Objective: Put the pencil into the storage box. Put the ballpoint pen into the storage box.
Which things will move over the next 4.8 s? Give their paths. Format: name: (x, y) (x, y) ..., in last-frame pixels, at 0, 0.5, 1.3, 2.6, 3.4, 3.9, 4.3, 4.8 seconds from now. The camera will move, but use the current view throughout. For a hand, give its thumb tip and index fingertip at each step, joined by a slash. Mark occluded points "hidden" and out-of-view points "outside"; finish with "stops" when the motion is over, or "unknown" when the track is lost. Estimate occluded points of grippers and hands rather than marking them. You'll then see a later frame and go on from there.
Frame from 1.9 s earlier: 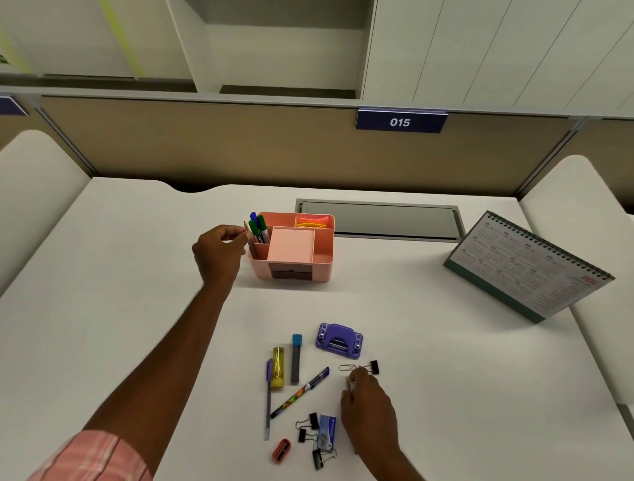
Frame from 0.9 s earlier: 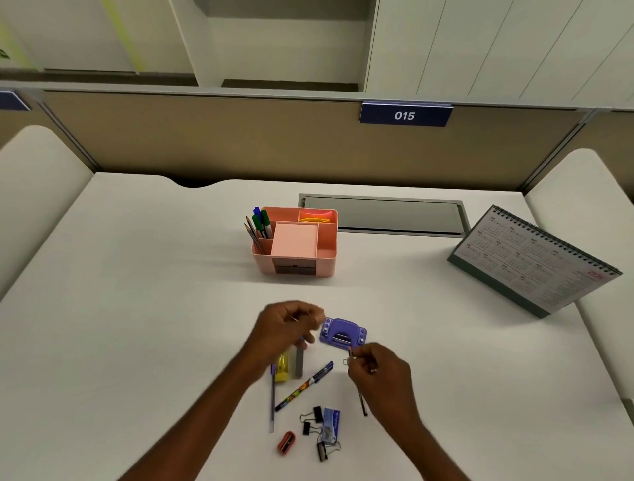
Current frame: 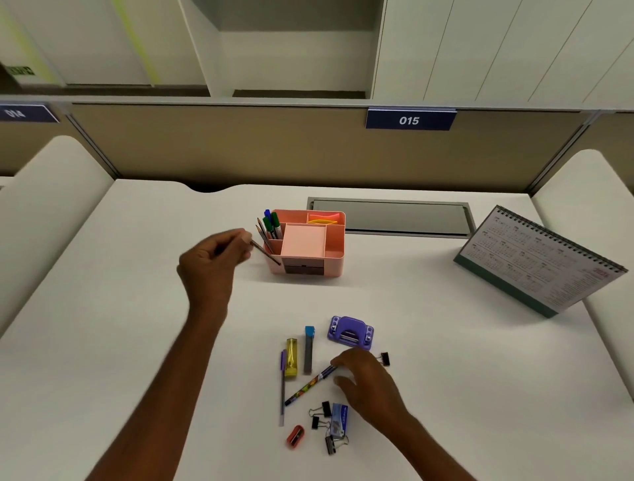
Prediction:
multicolored ballpoint pen: (311, 383) (311, 383) (311, 383) (340, 346) (328, 213) (331, 227) stops
left hand: (244, 239)/(239, 233) (249, 222)/(242, 221) (264, 237)/(257, 237) (353, 353)/(361, 330) (327, 199)/(324, 189) (332, 213)/(328, 206) stops
right hand: (335, 376)/(332, 361) (337, 378)/(333, 360) (341, 376)/(336, 364) (358, 350)/(348, 342) (374, 353)/(369, 347) (382, 357)/(377, 349) (378, 354)/(374, 346) (376, 355)/(370, 347)

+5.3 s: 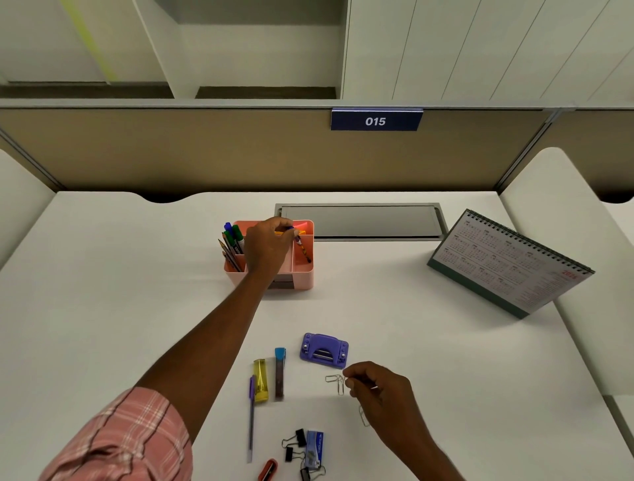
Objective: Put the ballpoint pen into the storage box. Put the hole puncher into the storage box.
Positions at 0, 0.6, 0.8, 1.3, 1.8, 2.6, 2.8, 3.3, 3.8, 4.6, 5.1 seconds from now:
purple-capped ballpoint pen: (251, 418) (251, 418) (251, 418) (251, 418) (256, 407) (266, 389) (295, 342) (305, 247) (300, 245) stops
left hand: (295, 224)/(287, 220) (295, 228)/(286, 221) (297, 228)/(285, 218) (295, 230)/(281, 216) (276, 368)/(275, 358) (265, 402)/(263, 404) (295, 350)/(290, 348) (296, 278)/(285, 260) (296, 273)/(286, 258) (293, 275)/(284, 260) (308, 331)/(305, 317)
right hand: (352, 382)/(345, 376) (352, 383)/(344, 377) (350, 383)/(343, 378) (349, 386)/(342, 380) (328, 392)/(321, 385) (299, 372)/(299, 351) (305, 313)/(304, 305) (321, 232)/(317, 228) (308, 238)/(309, 232) (314, 240)/(323, 227) (326, 380)/(334, 343)

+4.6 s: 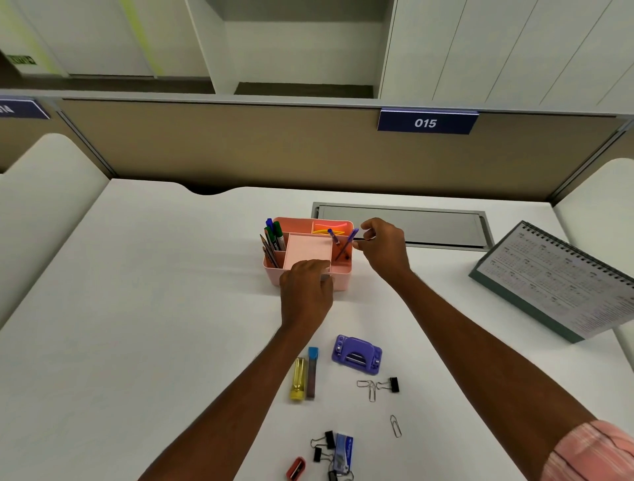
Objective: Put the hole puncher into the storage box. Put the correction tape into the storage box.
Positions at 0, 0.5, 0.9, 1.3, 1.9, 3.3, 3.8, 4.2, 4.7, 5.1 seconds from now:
purple hole puncher: (357, 354) (357, 354) (363, 351) (361, 320) (351, 245) (340, 258) stops
slim clear case with blue cap: (311, 373) (311, 373) (311, 373) (311, 373) (311, 373) (311, 373) (311, 373) (311, 373) (312, 378) (331, 360)
left hand: (332, 277)/(323, 261) (343, 334)/(341, 320) (358, 344)/(358, 325) (347, 303)/(358, 300) (322, 256)/(323, 235) (340, 269)/(331, 250) (338, 270)/(329, 252) (341, 304)/(334, 284) (323, 351)/(311, 350) (336, 333)/(329, 314)
right hand: (354, 242)/(364, 229) (359, 386)/(367, 349) (364, 369)/(368, 348) (366, 335)/(373, 305) (350, 253)/(362, 232) (338, 267)/(337, 253) (349, 265)/(346, 250) (355, 311)/(356, 292) (330, 382)/(331, 359) (346, 344)/(338, 325)

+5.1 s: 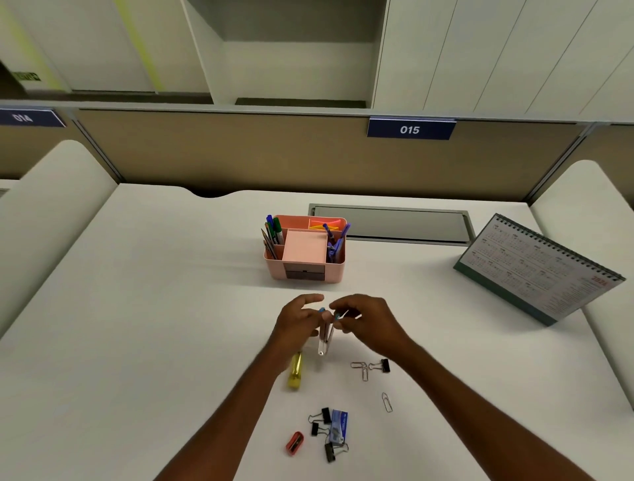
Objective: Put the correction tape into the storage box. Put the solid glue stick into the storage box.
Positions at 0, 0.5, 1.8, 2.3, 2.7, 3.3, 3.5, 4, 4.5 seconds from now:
slim clear case with blue cap: (326, 332) (319, 294) (305, 217) stops
yellow glue stick: (295, 370) (295, 370) (295, 370) (295, 370) (295, 370) (295, 370) (299, 354) (316, 348) (299, 254)
left hand: (331, 312)/(324, 297) (326, 274)/(327, 261) (309, 261)/(305, 238) (308, 266)/(303, 241) (309, 262)/(307, 243) (310, 358)/(291, 345) (310, 359)/(296, 343) (321, 340)/(306, 335) (294, 259)/(293, 248)
right hand: (340, 322)/(333, 305) (331, 290)/(321, 267) (303, 222)/(298, 218) (306, 224)/(296, 224) (308, 218)/(287, 209) (328, 329)/(319, 318) (324, 363)/(317, 348) (314, 367)/(314, 336) (301, 267)/(299, 255)

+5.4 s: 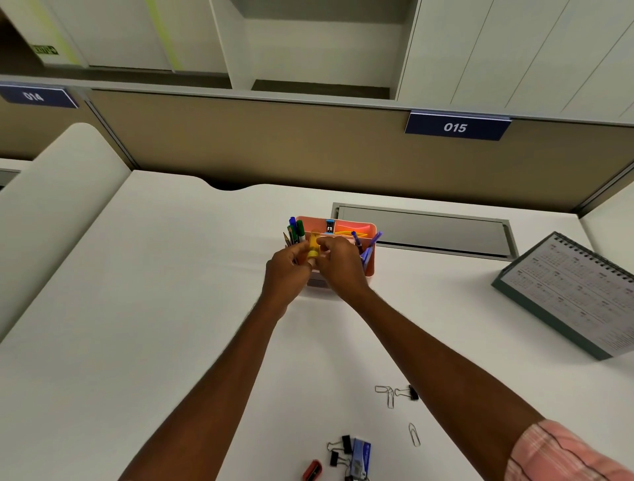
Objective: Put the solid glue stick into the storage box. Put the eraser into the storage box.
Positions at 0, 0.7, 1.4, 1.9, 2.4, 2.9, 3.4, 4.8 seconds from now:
eraser in blue sleeve: (361, 458) (361, 458) (361, 458) (361, 458) (361, 458) (364, 411) (354, 323) hidden
left hand: (314, 255)/(307, 240) (310, 259)/(304, 246) (314, 259)/(307, 243) (328, 311)/(328, 291) (344, 447)/(347, 418) (362, 423)/(353, 404) (349, 326)/(359, 322) (348, 275)/(339, 254)
right hand: (316, 254)/(318, 242) (315, 257)/(322, 238) (324, 258)/(324, 247) (337, 293)/(336, 279) outside/(366, 426) (366, 441)/(370, 407) (373, 330)/(359, 312) (330, 228)/(319, 227)

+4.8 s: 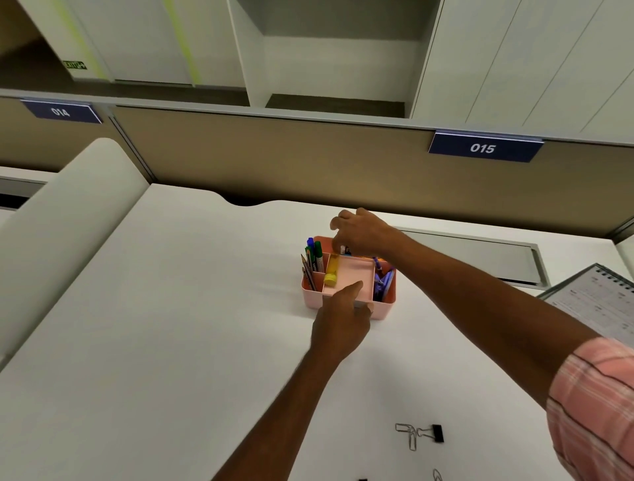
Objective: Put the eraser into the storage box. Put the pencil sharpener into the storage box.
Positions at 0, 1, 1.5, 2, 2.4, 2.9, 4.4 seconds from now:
red pencil sharpener: outside outside outside (352, 460) (363, 420) (359, 329) (344, 263)
left hand: (368, 302)/(359, 279) (341, 374)/(346, 367) outside (348, 479)/(359, 464) (366, 431)/(368, 405) (357, 326)/(350, 303) (336, 327)/(330, 304)
right hand: (348, 250)/(337, 248) (351, 319)/(343, 305) (376, 472)/(363, 461) (371, 479)/(358, 463) (372, 439)/(377, 435) (356, 344)/(355, 323) (359, 322)/(359, 303)

